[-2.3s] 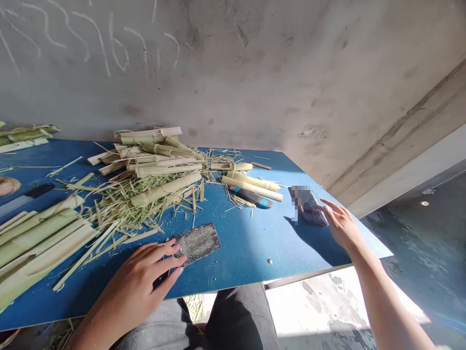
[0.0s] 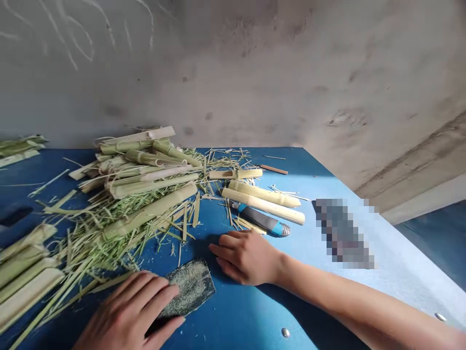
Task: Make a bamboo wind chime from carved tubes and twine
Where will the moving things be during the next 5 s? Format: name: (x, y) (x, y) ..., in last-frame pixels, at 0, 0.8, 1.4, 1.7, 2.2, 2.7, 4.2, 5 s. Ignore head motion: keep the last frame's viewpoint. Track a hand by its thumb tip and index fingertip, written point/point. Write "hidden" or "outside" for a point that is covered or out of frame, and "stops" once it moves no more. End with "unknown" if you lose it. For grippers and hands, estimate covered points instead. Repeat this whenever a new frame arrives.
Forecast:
blue and black utility knife: (262, 220) (258, 214) (255, 209) (255, 215) (265, 214) (267, 216) (260, 218) (267, 227)
right hand: (217, 265)/(209, 253) (237, 220)/(241, 204) (248, 218)/(254, 211) (244, 223)/(254, 215) (248, 221)/(262, 211) (250, 222)/(262, 212) (246, 225)/(258, 211) (250, 180)/(253, 169)

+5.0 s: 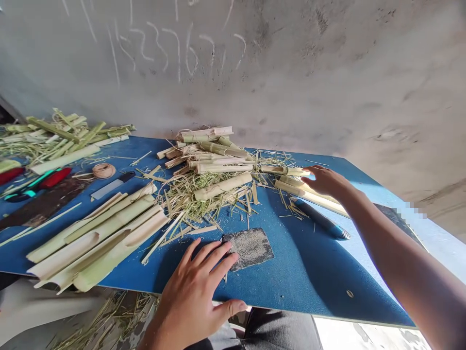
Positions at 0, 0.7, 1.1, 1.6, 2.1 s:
blue and black utility knife: (319, 218) (319, 218) (304, 207) (310, 207) (310, 215)
narrow green bamboo tube: (300, 183) (293, 166) (322, 277) stops
left hand: (241, 298)/(239, 256) (238, 289)/(236, 249) (239, 276)/(241, 250) (201, 241)/(207, 229) (199, 299)/(203, 272)
right hand: (301, 177)/(302, 169) (306, 177)/(305, 179) (300, 216)/(301, 212) (313, 213)/(316, 214) (314, 214)/(309, 206)

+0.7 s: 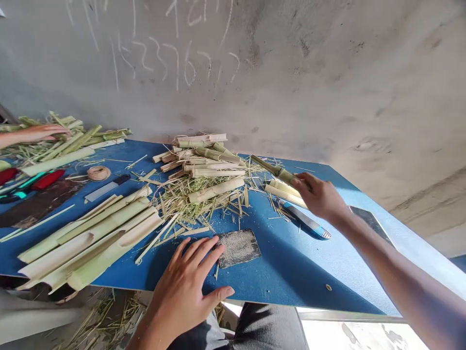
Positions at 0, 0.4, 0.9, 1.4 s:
blue and black utility knife: (306, 221) (291, 210) (297, 210) (295, 217)
narrow green bamboo tube: (277, 172) (288, 257) stops
left hand: (228, 285)/(227, 249) (230, 274)/(232, 249) (195, 241)/(200, 230) (192, 293)/(195, 269)
right hand: (291, 182)/(291, 184) (286, 218)/(288, 214) (298, 216)/(302, 217) (299, 216)/(295, 209)

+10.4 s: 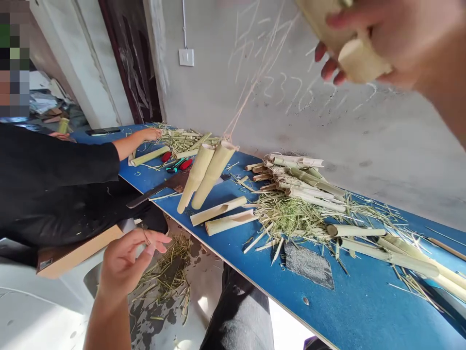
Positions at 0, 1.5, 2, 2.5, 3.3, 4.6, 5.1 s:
split bamboo chime crossbar: (342, 34) (308, 225) stops
carved bamboo chime tube: (195, 177) (228, 200) stops
carved bamboo chime tube: (213, 175) (231, 223) stops
short piece of twine: (146, 237) outside outside outside outside (335, 349) hidden
left hand: (154, 240)/(155, 247) outside outside outside outside outside (219, 159)/(220, 161)
right hand: (335, 27)/(310, 49) outside outside outside outside (353, 311)/(333, 332) unknown

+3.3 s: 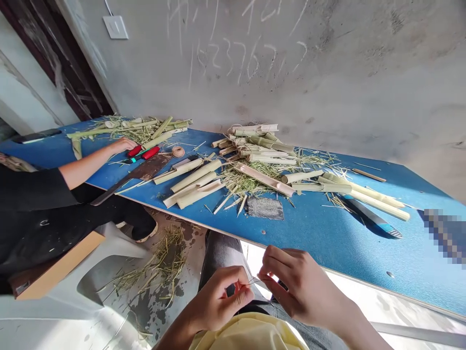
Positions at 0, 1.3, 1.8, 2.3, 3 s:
ball of twine: (178, 151) (178, 151) (182, 143) (188, 134) (250, 244)
short piece of twine: (251, 284) (272, 247) hidden hidden hidden
left hand: (254, 288)/(240, 298) (282, 254)/(289, 268) (180, 140)/(181, 142) (191, 138)/(199, 138) (268, 242)/(273, 243)
right hand: (263, 272)/(264, 280) (279, 219)/(272, 239) unknown

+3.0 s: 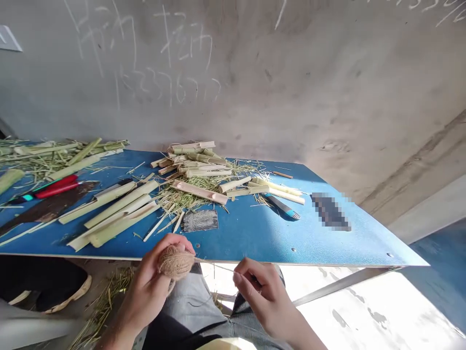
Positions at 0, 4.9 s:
ball of twine: (175, 262) (117, 249)
left hand: (181, 254)/(189, 253) (104, 251)/(125, 239)

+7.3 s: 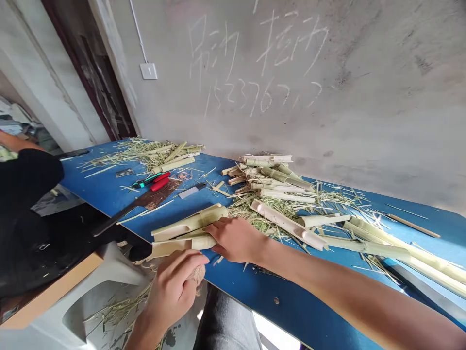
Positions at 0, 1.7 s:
ball of twine: (197, 274) outside
carved bamboo chime tube: (183, 245) (200, 252)
left hand: (182, 273)/(206, 264) outside
right hand: (210, 250)/(209, 236) (432, 349)/outside

